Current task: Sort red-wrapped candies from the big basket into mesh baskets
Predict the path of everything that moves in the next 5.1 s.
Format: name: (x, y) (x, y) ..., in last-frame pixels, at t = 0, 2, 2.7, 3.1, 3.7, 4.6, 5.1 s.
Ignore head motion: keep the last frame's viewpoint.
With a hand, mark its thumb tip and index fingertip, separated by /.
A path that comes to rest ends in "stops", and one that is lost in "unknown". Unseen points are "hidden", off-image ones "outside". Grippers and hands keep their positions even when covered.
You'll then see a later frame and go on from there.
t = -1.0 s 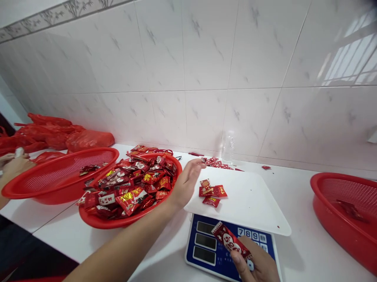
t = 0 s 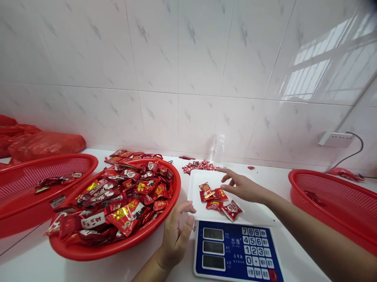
small red and yellow candy: hidden hidden (159, 184) (200, 186) (200, 189) hidden hidden
left hand: (189, 218)/(192, 206) (205, 246)/(206, 244) (204, 241)/(205, 241) (204, 236)/(206, 240) (203, 231)/(205, 236) (204, 239)/(204, 240) (204, 237)/(206, 241)
right hand: (222, 187)/(216, 173) (152, 213)/(155, 207) (154, 189)/(156, 189) (198, 191)/(202, 190) (202, 190)/(202, 193) (160, 211)/(163, 205) (181, 187)/(174, 185)

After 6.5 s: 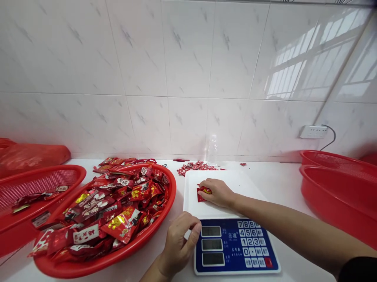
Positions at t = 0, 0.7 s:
handful of red-wrapped candies: (204, 193) (288, 162)
right hand: (200, 192)/(199, 190) (282, 159)/(284, 160)

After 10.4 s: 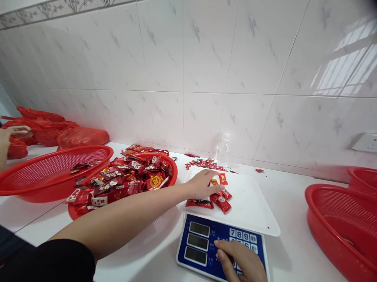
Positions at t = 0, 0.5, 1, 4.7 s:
small orange-red candy: (223, 179) (225, 187) hidden hidden
left hand: (225, 189)/(220, 175) (232, 197)/(230, 187) (243, 211)/(239, 199) (194, 182)/(194, 182)

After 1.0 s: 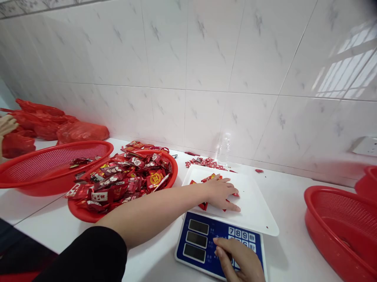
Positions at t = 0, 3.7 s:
left hand: (242, 210)/(239, 198) (195, 180)/(194, 180)

